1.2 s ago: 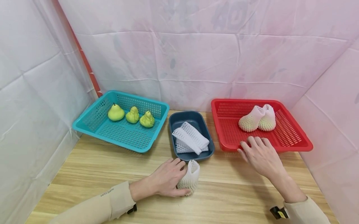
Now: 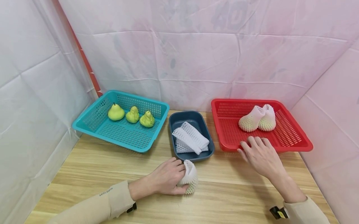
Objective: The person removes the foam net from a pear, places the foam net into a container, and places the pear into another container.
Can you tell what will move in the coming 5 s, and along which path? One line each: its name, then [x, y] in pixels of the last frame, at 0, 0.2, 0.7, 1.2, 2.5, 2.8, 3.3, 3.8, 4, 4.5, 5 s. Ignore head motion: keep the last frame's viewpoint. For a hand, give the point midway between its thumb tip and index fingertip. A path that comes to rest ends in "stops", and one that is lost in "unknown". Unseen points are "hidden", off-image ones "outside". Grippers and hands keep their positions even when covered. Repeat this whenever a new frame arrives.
white foam net: [190, 176] [190, 175] [190, 170] [189, 158] [197, 129] [197, 132] [197, 134] [195, 131] stops
left hand: [191, 183] [192, 182] [192, 179] [190, 164] [193, 124] [195, 126] [197, 131] [199, 134] [199, 140] [197, 166] [195, 187]

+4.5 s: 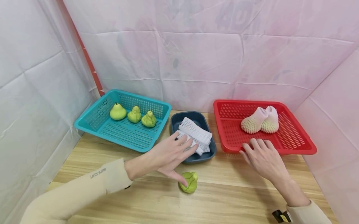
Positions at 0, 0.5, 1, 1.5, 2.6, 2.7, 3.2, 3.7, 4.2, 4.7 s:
green pear: [189, 182] [189, 182] [189, 182] [192, 184] [194, 184] [194, 184] [188, 174] [173, 154] [153, 130] [140, 121]
left hand: [199, 167] [196, 189] [197, 196] [199, 195] [199, 188] [199, 187] [193, 176] [178, 155] [158, 133] [145, 123]

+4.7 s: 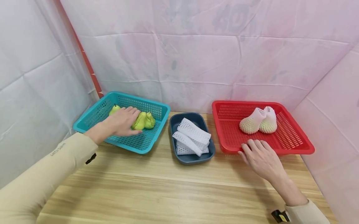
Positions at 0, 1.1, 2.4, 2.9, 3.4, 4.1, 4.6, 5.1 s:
green pear: [139, 122] [124, 124] [114, 128] stops
left hand: [144, 124] [129, 125] [117, 127] [128, 122] [142, 138] [147, 156] [145, 153] [145, 153]
right hand: [251, 151] [251, 152] [251, 152] [251, 151] [250, 151] [250, 151] [249, 149] [246, 134]

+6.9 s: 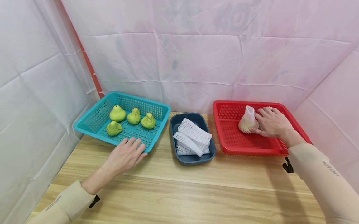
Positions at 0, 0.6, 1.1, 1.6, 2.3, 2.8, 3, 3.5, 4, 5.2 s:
white foam net: [247, 121] [243, 120] [240, 120] [238, 121] [238, 118] [238, 113] [236, 115] [225, 132] [207, 162] [190, 189]
green pear: [247, 125] [244, 125] [242, 125] [242, 125] [241, 122] [241, 117] [240, 119] [228, 134] [209, 163] [191, 191]
right hand: [261, 124] [254, 125] [251, 126] [251, 127] [252, 122] [252, 118] [251, 119] [234, 133] [215, 163] [199, 195]

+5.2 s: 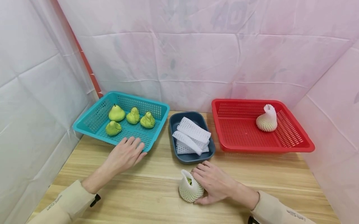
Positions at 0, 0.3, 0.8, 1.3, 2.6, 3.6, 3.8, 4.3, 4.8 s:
white foam net: [190, 187] [187, 188] [185, 186] [186, 186] [186, 186] [189, 187] [189, 186] [189, 184] [189, 180]
left hand: [145, 152] [146, 152] [146, 152] [146, 152] [187, 187] [190, 193] [190, 192] [191, 189] [190, 188]
right hand: [198, 193] [196, 194] [192, 191] [210, 166] [250, 147] stops

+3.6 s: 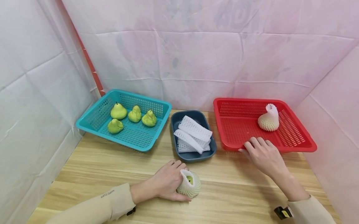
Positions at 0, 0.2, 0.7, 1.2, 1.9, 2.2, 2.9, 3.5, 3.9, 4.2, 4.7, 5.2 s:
white foam net: [190, 185] [190, 184] [190, 182] [190, 178] [191, 174] [191, 170] [190, 148] [195, 145] [199, 148] [199, 149] [196, 149] [196, 149]
left hand: [191, 191] [191, 191] [192, 188] [191, 186] [193, 180] [192, 176] [188, 156] [190, 148] [192, 148] [193, 150] [195, 152] [189, 173]

